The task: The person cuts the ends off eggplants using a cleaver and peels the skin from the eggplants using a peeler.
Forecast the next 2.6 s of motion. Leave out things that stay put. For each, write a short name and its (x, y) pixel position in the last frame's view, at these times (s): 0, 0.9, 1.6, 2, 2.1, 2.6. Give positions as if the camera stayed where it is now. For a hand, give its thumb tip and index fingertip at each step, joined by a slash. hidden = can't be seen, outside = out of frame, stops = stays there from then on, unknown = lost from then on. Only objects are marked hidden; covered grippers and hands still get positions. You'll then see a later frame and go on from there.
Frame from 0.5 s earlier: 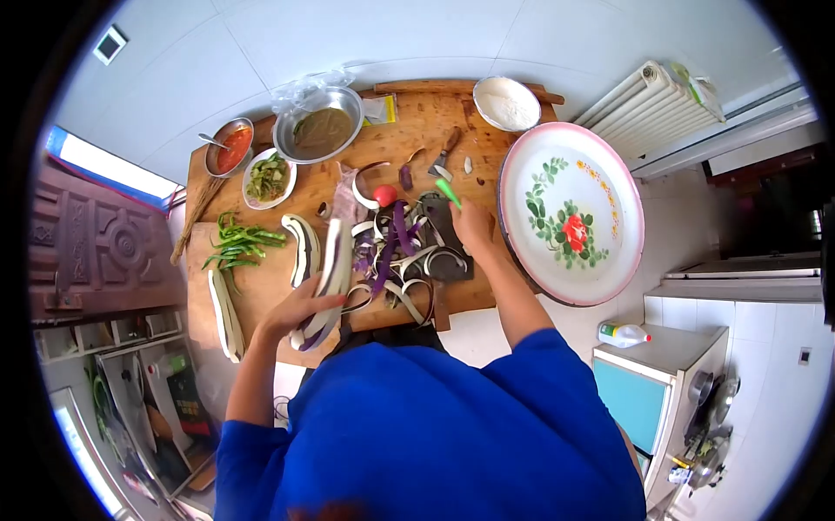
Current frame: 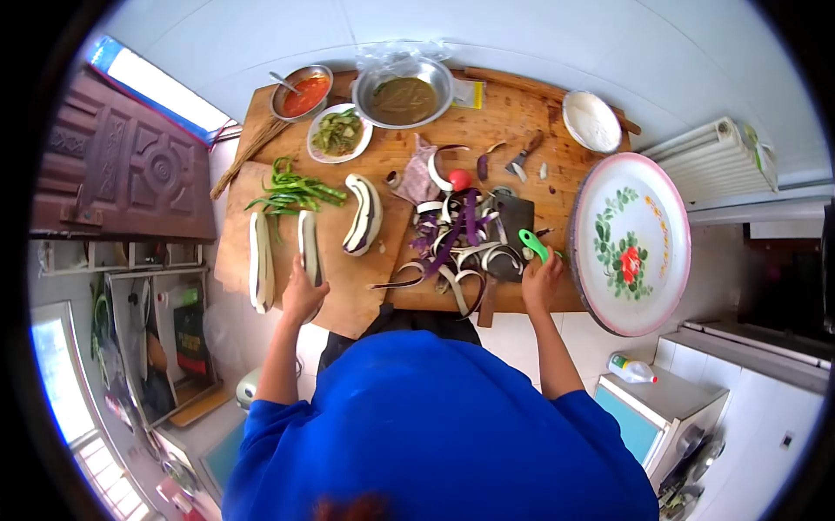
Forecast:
cleaver with wooden handle: (510, 247) (510, 247) (509, 250) (522, 241) (523, 235) (533, 276)
pink cloth: (417, 175) (417, 175) (417, 175) (422, 160) (422, 163) (441, 130)
left hand: (325, 283)/(294, 253) (267, 281)/(256, 263) (344, 267)/(346, 248) (422, 190)/(419, 172) (426, 192)/(423, 172) (435, 134)/(441, 120)
right hand: (528, 264)/(548, 247) (477, 283)/(487, 267) (481, 294)/(489, 289) (511, 299)/(524, 297) (530, 296)/(538, 294) (536, 348)/(540, 333)

